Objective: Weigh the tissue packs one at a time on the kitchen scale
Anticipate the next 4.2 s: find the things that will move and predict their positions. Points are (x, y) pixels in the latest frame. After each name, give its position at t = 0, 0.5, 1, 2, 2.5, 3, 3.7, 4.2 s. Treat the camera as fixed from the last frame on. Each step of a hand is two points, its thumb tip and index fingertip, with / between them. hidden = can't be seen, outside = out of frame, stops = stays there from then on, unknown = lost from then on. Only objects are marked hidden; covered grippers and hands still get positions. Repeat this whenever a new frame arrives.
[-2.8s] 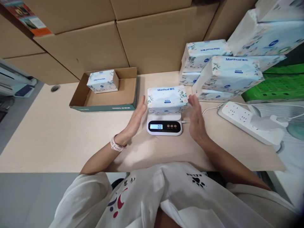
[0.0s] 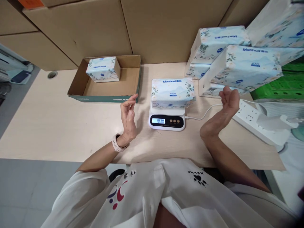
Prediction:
floral tissue pack: (172, 92) (172, 92) (140, 50) (115, 69) (118, 68) stops
floral tissue pack: (245, 68) (245, 68) (245, 68) (245, 68) (245, 68) (198, 72) (170, 92) (170, 91)
left hand: (132, 110)/(135, 104) (143, 98)/(148, 89) (120, 60)/(127, 56) (138, 67)/(132, 55) (231, 37)/(221, 77) (174, 59)/(193, 56) (143, 96)/(154, 87) (131, 118)/(134, 106)
right hand: (221, 117)/(235, 91) (205, 101)/(206, 86) (158, 64)/(162, 41) (130, 73)/(129, 58) unknown

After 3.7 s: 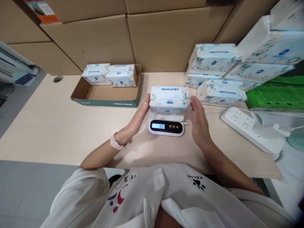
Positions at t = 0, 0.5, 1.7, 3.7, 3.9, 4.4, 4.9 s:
floral tissue pack: (170, 99) (169, 99) (169, 99) (97, 86) (94, 90) stops
floral tissue pack: (222, 92) (222, 92) (222, 92) (222, 92) (222, 92) (222, 92) (218, 79)
left hand: (144, 102)/(155, 93) (133, 122)/(136, 111) (130, 119)/(132, 118) (88, 79)/(82, 79) (93, 81)/(75, 74) (206, 72)/(206, 76) (195, 71)/(202, 77)
right hand: (192, 113)/(193, 96) (220, 133)/(240, 106) (221, 133)/(243, 105) (91, 82)/(104, 86) (87, 90)/(98, 84) (258, 82)/(248, 84) (239, 94)/(241, 74)

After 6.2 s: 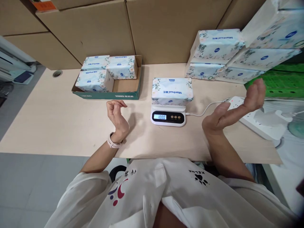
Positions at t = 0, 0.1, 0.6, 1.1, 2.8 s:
floral tissue pack: (172, 91) (172, 91) (172, 91) (172, 91) (152, 71)
left hand: (117, 102)/(119, 108) (116, 102)/(119, 108) (117, 104)/(121, 110) (120, 105)/(123, 110) (134, 72)/(143, 68)
right hand: (221, 109)/(251, 86) (223, 113)/(255, 88) (227, 107)/(252, 81) (233, 108)/(266, 82) (166, 83)/(170, 59)

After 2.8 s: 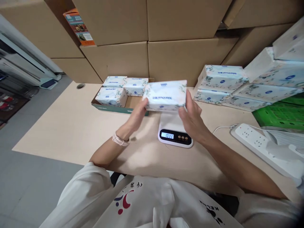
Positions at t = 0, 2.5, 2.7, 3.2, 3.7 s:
floral tissue pack: (165, 96) (132, 97) stops
floral tissue pack: (222, 78) (181, 110) stops
right hand: (177, 108)/(182, 87) (210, 126)/(206, 114) (234, 137)/(238, 119) (249, 145)/(255, 123) unknown

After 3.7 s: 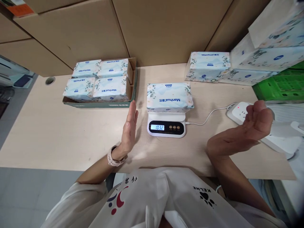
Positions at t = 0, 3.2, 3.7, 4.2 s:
floral tissue pack: hidden hidden (210, 53) (171, 96)

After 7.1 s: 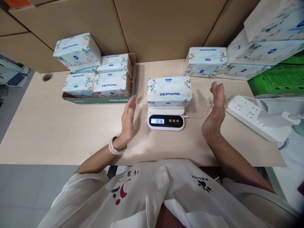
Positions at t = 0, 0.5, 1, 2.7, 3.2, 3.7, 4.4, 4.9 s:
floral tissue pack: (170, 91) (170, 91) (103, 18) (110, 48) stops
floral tissue pack: (206, 62) (206, 62) (206, 62) (185, 64) (167, 90) stops
left hand: (130, 108)/(134, 96) (135, 100)/(140, 91) (84, 37)/(91, 31) (157, 75)/(170, 66) (134, 108)/(134, 90) (128, 112)/(133, 95) (124, 115)/(131, 96) (124, 115)/(131, 96)
right hand: (216, 108)/(221, 83) (204, 102)/(197, 85) (126, 43)/(126, 21) (209, 85)/(203, 63) (213, 110)/(216, 86) (231, 117)/(238, 91) (236, 121)/(243, 91) (238, 124)/(242, 93)

